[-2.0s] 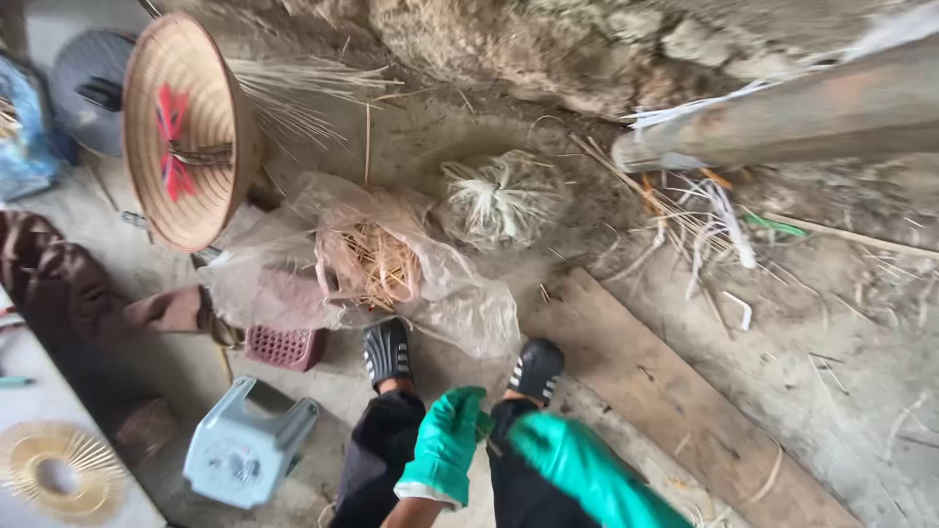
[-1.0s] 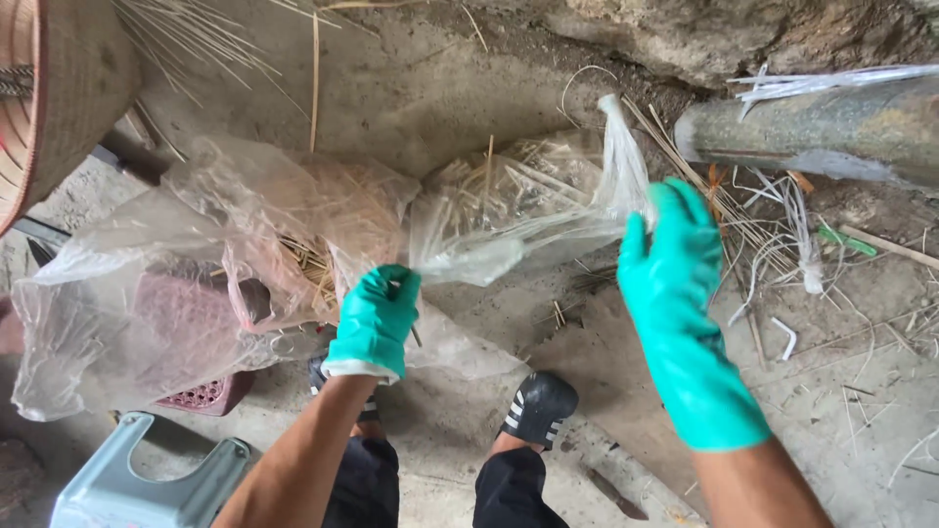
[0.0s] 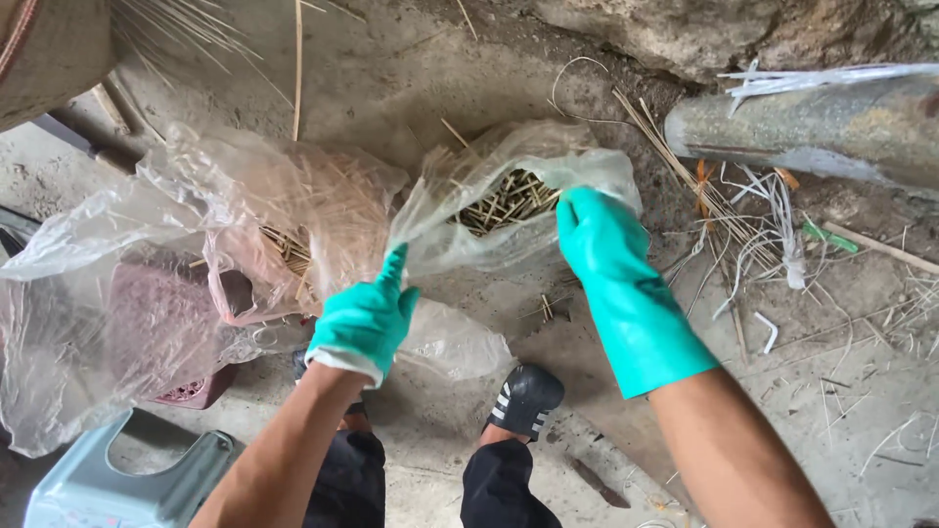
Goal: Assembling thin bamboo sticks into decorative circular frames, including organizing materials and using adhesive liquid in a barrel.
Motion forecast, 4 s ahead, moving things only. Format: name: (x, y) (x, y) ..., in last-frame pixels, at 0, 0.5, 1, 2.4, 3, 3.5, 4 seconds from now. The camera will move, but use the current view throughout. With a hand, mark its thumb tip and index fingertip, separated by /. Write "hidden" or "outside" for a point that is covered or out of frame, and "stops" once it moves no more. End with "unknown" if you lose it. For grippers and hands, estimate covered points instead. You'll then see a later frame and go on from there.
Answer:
whitish plastic bag of short bamboo sticks: (514, 198) (516, 199) (511, 228) (511, 228) (532, 199) (509, 196) (506, 187)
single thin bamboo stick: (447, 453) (475, 523) outside (432, 519) hidden hidden hidden
small bunch of bamboo sticks: hidden hidden (568, 275) (447, 518) hidden hidden hidden
left hand: (410, 294)/(391, 246) (470, 480)/(470, 464) (467, 480)/(465, 449) (415, 470)/(418, 440) (500, 212)/(499, 182) (499, 232)/(510, 202) (433, 208)/(420, 146)
right hand: (563, 203)/(572, 200) (572, 234)/(581, 235) (594, 304)/(583, 303) outside (605, 183)/(616, 170) (533, 103)/(530, 50) (570, 137)/(553, 136)

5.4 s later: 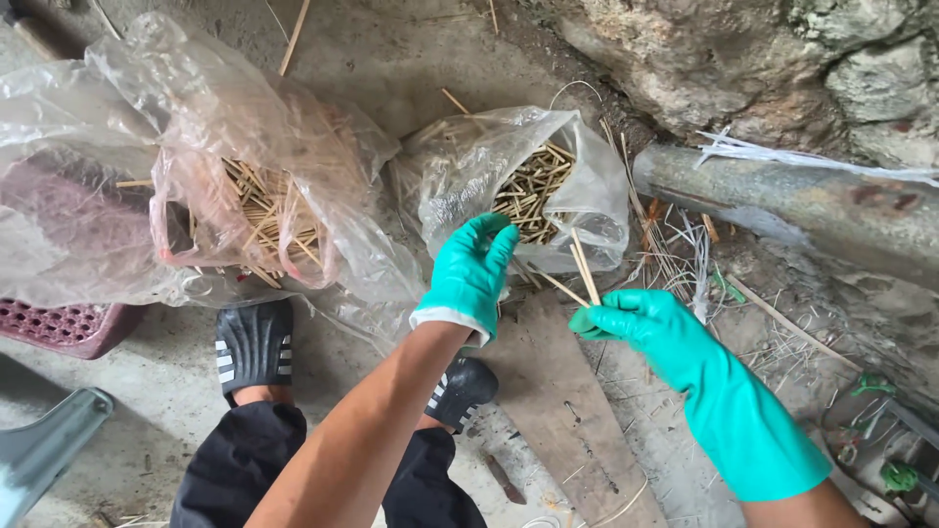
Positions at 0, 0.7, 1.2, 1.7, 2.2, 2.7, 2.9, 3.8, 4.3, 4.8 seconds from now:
single thin bamboo stick: (559, 286) (536, 470) outside outside outside outside outside outside outside outside
small bunch of bamboo sticks: (584, 271) (553, 423) (384, 472) (221, 520) outside hidden hidden hidden hidden hidden
left hand: (514, 237)/(508, 225) (522, 434)/(529, 404) outside outside outside outside outside outside outside outside
right hand: (600, 319)/(584, 317) (572, 479)/(565, 477) unknown

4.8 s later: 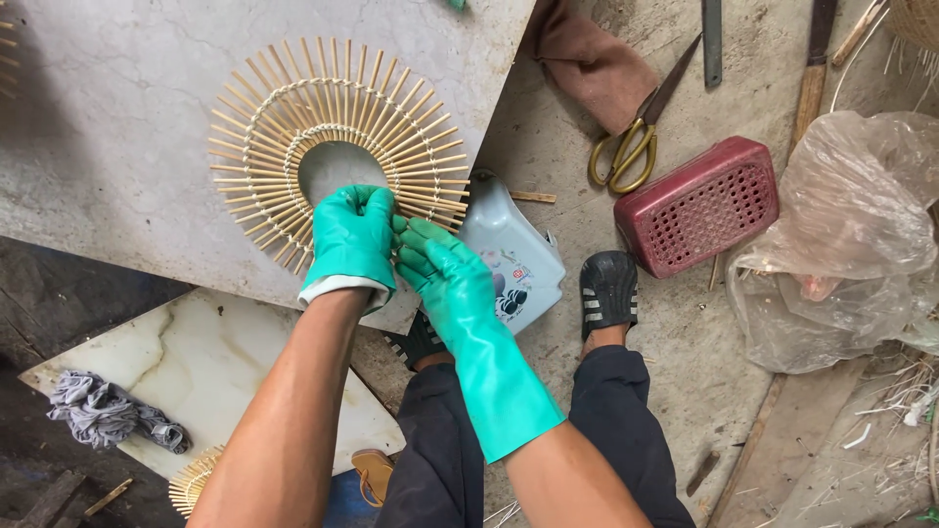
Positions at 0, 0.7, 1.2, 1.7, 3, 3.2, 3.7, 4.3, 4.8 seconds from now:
single thin bamboo stick: (406, 224) (374, 336) (341, 449) outside outside outside outside outside outside
left hand: (387, 192)/(390, 196) (389, 208)/(390, 212) (341, 461)/(327, 424) outside outside outside outside outside outside
right hand: (434, 245)/(417, 223) (464, 245)/(435, 240) unknown

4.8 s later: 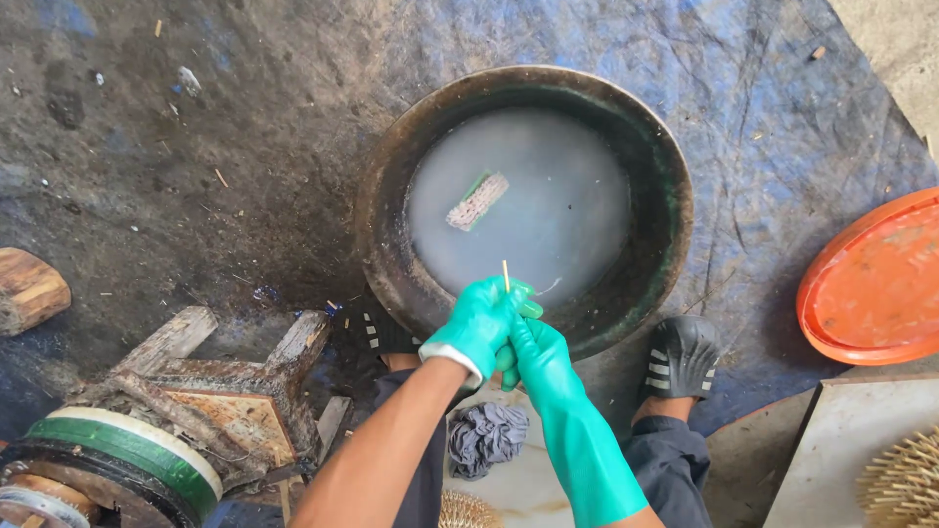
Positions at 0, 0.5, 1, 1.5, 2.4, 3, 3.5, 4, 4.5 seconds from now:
left hand: (521, 297)/(530, 286) (465, 255)/(473, 254) (496, 249)/(509, 243) (525, 279)/(532, 260) (518, 288)/(523, 280) (533, 275)/(528, 244) (524, 267)/(517, 238) (499, 260)/(502, 261) (503, 256)/(501, 252)
right hand: (514, 321)/(502, 342) (568, 256)/(571, 260) (512, 301)/(515, 307) (533, 301)/(522, 327) (553, 302)/(551, 294) (528, 311)/(528, 313) (532, 299)/(515, 319) (524, 301)/(511, 322) (524, 297)/(514, 311)

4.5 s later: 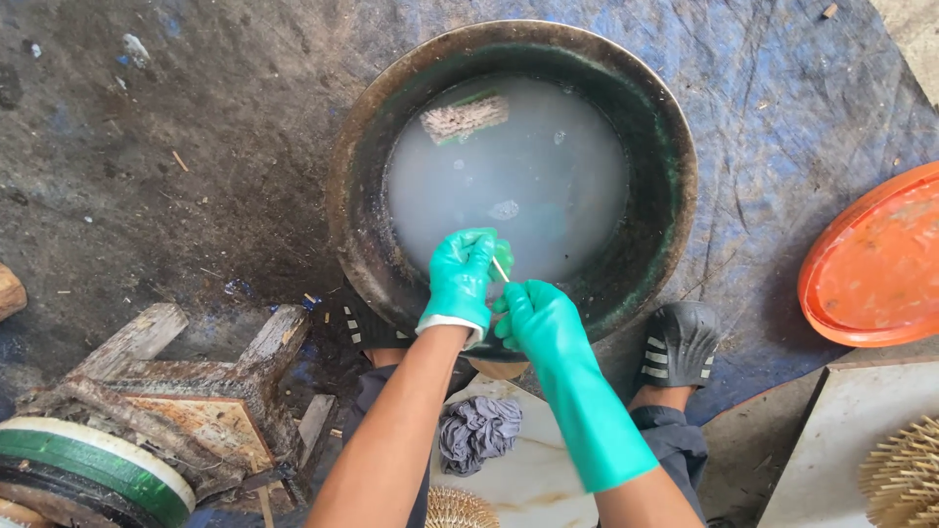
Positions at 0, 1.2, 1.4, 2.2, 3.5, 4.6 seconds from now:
single thin bamboo stick: (500, 270) (484, 264) (478, 272) (491, 240) (512, 251) (493, 238)
left hand: (490, 242)/(488, 238) (499, 264)/(469, 235) (464, 235)/(454, 218) (490, 227)/(494, 229) (509, 229)/(496, 219) (498, 248)/(482, 229)
right hand: (513, 286)/(503, 301) (507, 283)/(504, 305) (549, 240)/(566, 240) (541, 250)/(543, 258) (517, 256)/(515, 261) (511, 263)/(505, 271)

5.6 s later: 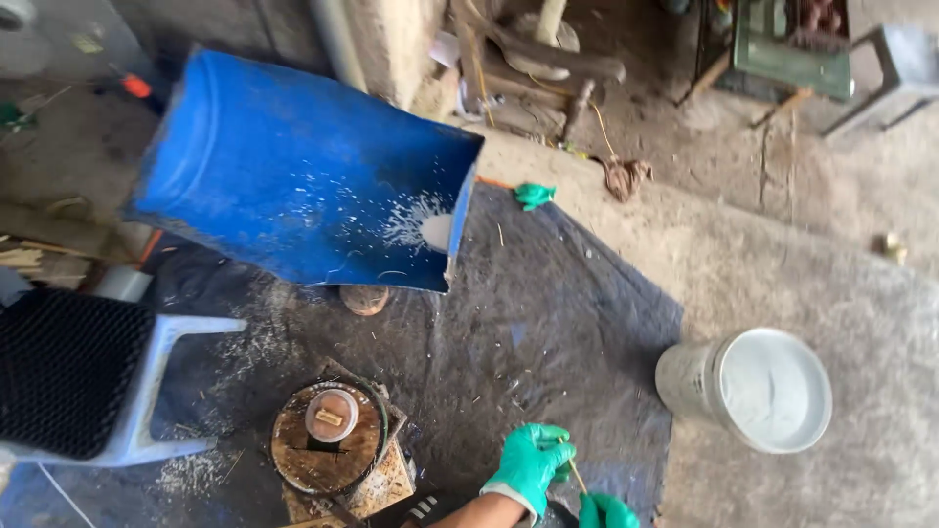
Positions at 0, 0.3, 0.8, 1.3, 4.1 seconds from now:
single thin bamboo stick: (575, 472) (585, 397) (679, 316) (454, 186) hidden
left hand: (570, 446)/(564, 433) (573, 378)/(569, 368) (382, 309)/(379, 307) (341, 366)/(330, 365) unknown
right hand: (587, 494)/(593, 495) (609, 429)/(617, 424) (690, 327)/(700, 327) (476, 182)/(480, 183) unknown

